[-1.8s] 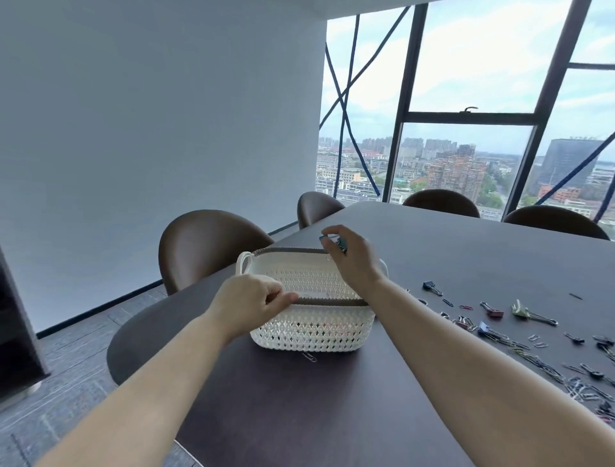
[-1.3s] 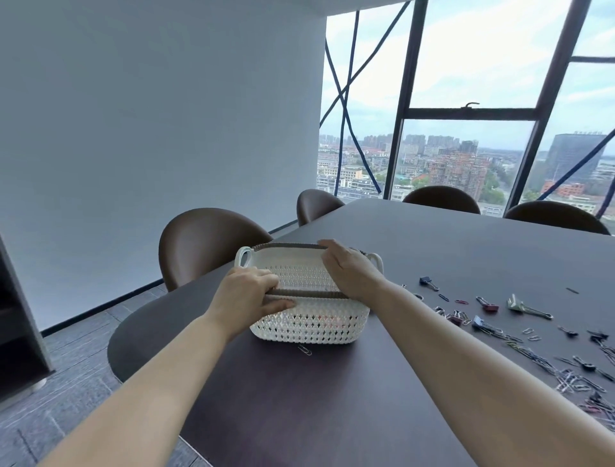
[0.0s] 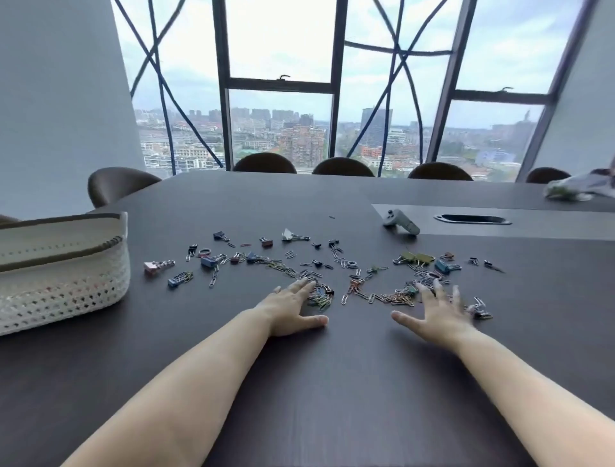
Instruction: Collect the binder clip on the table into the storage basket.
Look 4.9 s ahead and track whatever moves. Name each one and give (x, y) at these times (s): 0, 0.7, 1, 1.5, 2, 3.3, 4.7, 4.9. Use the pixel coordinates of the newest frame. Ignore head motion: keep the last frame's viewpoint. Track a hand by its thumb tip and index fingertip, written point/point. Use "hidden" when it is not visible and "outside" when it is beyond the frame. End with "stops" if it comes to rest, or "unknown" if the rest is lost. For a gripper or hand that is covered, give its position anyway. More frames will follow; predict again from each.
bunch of colored paper clips: (319, 295) (325, 279) (323, 278) (312, 276) (205, 226) outside hidden hidden
bunch of mixed paper clips and binder clips: (404, 295) (369, 263) (368, 262) (370, 263) (281, 216) (26, 192) hidden hidden
left hand: (326, 319)/(315, 278) (341, 282)/(325, 257) (336, 276)/(330, 272) (325, 262)/(314, 269) (209, 208)/(199, 222) outside (148, 308)/(149, 281) (173, 297)/(154, 268)
right hand: (392, 313)/(419, 283) (353, 283)/(361, 256) (353, 277)/(356, 271) (355, 275)/(367, 276) (279, 224)/(289, 233) (40, 202)/(60, 210) (206, 274)/(205, 256) (240, 286)/(253, 256)

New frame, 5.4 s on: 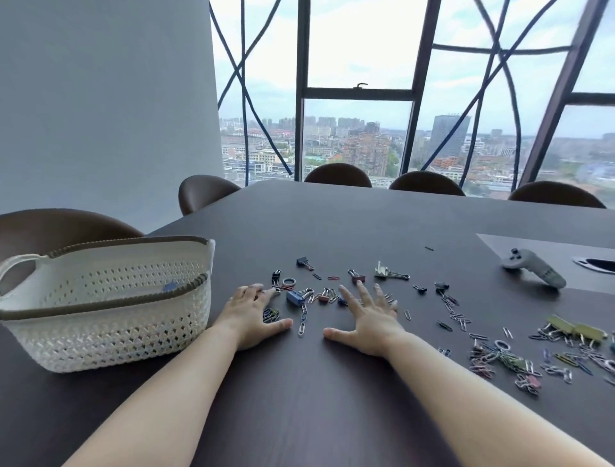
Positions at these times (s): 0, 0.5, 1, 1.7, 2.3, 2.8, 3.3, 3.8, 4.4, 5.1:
white woven storage basket: (111, 302) (111, 302) (111, 302) (111, 302) (111, 302) (111, 302) (124, 306) (140, 298) stops
bunch with pink and light blue binder clips: (269, 313) (268, 309) (268, 326) (269, 326) (235, 283) (111, 248) hidden hidden hidden hidden
bunch with a large blue binder clip: (296, 299) (307, 303) (342, 319) (344, 321) (313, 267) (217, 229) (141, 283) hidden hidden hidden
left hand: (290, 319)/(274, 285) (277, 309)/(273, 295) (282, 326)/(272, 312) (275, 324)/(273, 318) (248, 269)/(235, 285) (123, 242)/(130, 234) (52, 267)/(36, 302) (69, 280)/(72, 281) (291, 346)/(268, 301) (329, 297)/(307, 257)
right hand: (323, 332)/(340, 285) (304, 307)/(302, 294) (334, 321)/(346, 318) (334, 321)/(349, 320) (297, 271)/(311, 277) (195, 234)/(213, 247) (104, 249)/(122, 260) (187, 265)/(183, 250) (362, 354)/(382, 310) (358, 296)/(385, 258)

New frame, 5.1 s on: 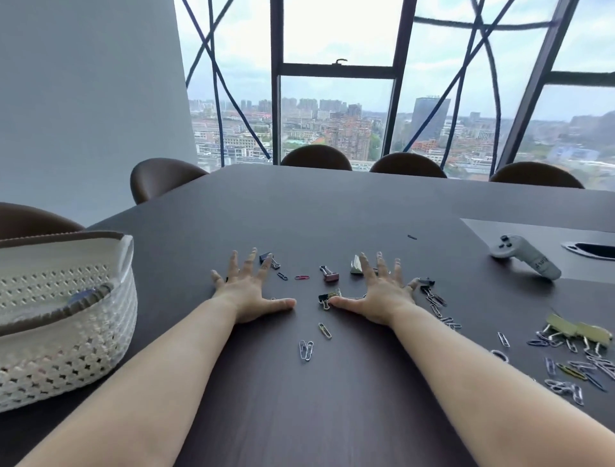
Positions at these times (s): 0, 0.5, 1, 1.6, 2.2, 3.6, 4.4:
white woven storage basket: (58, 318) (58, 318) (58, 318) (58, 318) (58, 318) (20, 320) outside
bunch with dark blue and black binder clips: (267, 261) (279, 279) (268, 316) (252, 326) (41, 262) hidden hidden
bunch with a pale yellow binder clip: (357, 267) (348, 278) (355, 320) (358, 324) (237, 280) hidden hidden
left hand: (294, 303)/(270, 253) (290, 283)/(291, 274) (289, 318)/(267, 330) (279, 321)/(249, 340) (54, 255)/(46, 287) outside (465, 429)/(426, 345)
right hand: (329, 300)/(362, 252) (335, 285)/(340, 262) (337, 323)/(351, 313) (339, 333)/(352, 334) (194, 287)/(206, 300) (99, 293)/(104, 267) (608, 452)/outside

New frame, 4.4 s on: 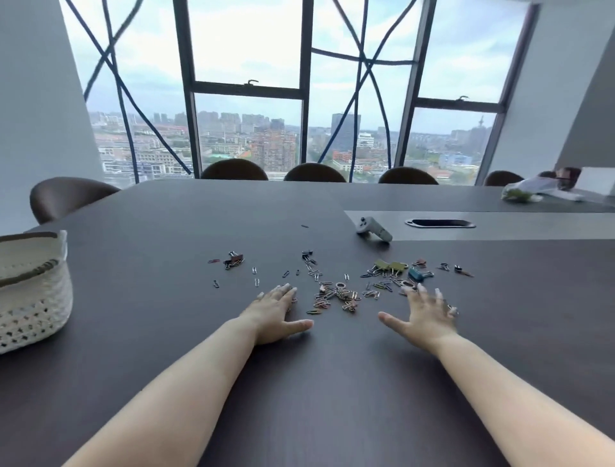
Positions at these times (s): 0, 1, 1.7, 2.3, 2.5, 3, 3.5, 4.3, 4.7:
white woven storage basket: (31, 289) (31, 289) (31, 289) (31, 289) (31, 289) (31, 289) (31, 289) outside (5, 302)
bunch of colored paper clips: (325, 295) (323, 279) (321, 280) (198, 251) (75, 222) outside hidden hidden hidden
bunch with olive and teal binder clips: (404, 271) (385, 275) (378, 285) (293, 265) (225, 241) (135, 252) (111, 262) outside hidden
left hand: (310, 321)/(294, 284) (337, 282)/(330, 271) (331, 277)/(320, 275) (206, 247)/(194, 248) (90, 217)/(73, 217) outside outside outside outside
right hand: (379, 314)/(405, 285) (373, 276)/(381, 270) (371, 286)/(378, 275) (284, 262)/(284, 259) (209, 237)/(209, 235) (101, 248)/(101, 243) (67, 259)/(71, 254) outside outside

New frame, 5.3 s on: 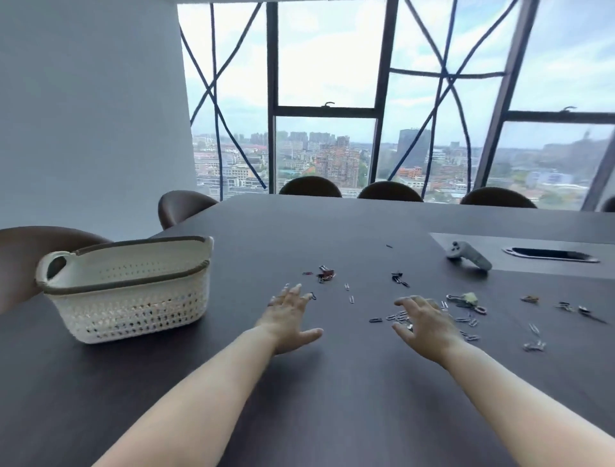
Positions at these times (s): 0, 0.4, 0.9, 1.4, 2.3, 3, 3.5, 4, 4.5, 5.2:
white woven storage basket: (131, 289) (131, 289) (131, 289) (131, 289) (131, 289) (131, 289) (131, 289) (131, 289) (131, 289) (212, 301)
bunch of silver and colored paper clips: (396, 317) (396, 317) (407, 316) (405, 307) (405, 317) (402, 311) (293, 257) (168, 259) hidden hidden
bunch with a pale yellow binder clip and rings: (468, 299) (468, 299) (468, 299) (468, 299) (462, 308) (470, 312) (374, 261) (260, 246) (238, 251) (194, 250)
left hand: (321, 328)/(308, 290) (400, 329)/(374, 293) (440, 316)/(421, 279) (439, 303)/(426, 276) (442, 315)/(421, 286) (427, 293)/(410, 299) (311, 245)/(296, 260) (176, 246)/(171, 251) (142, 248)/(128, 269) (158, 301)/(129, 307)
right hand: (391, 321)/(394, 299) (479, 337)/(520, 314) (499, 304)/(537, 285) (501, 291)/(512, 283) (453, 317)/(448, 290) (456, 309)/(475, 312) (365, 258)/(385, 272) (251, 242)/(264, 257) (231, 248)/(243, 263) (175, 248)/(187, 255)

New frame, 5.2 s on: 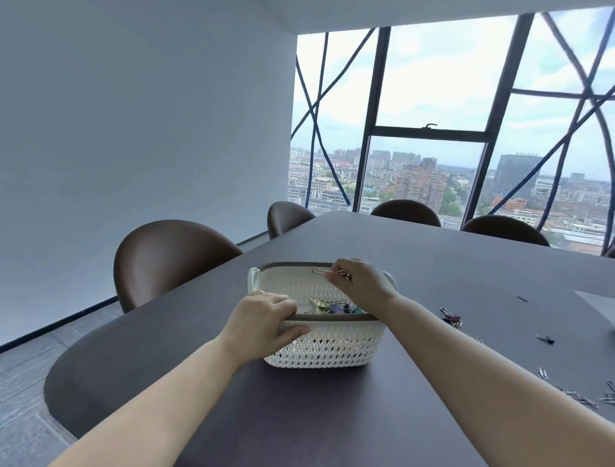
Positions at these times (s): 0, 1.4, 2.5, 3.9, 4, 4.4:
white woven storage basket: (322, 320) (372, 318) stops
bunch with dark red and black binder clips: (451, 318) (451, 318) (459, 328) (545, 395) (544, 395) (540, 397)
bunch of paper clips with a white ring: hidden (614, 420) (614, 420) outside outside (612, 433)
left hand: (312, 322)/(282, 321) (494, 373)/(455, 328) (480, 327)/(469, 308) (571, 403)/(567, 394) (571, 404)/(558, 394) (565, 394)/(537, 387)
right hand: (324, 270)/(330, 277) outside (514, 306)/(506, 298) (603, 425)/(598, 417) (605, 425)/(610, 426) (612, 419)/outside

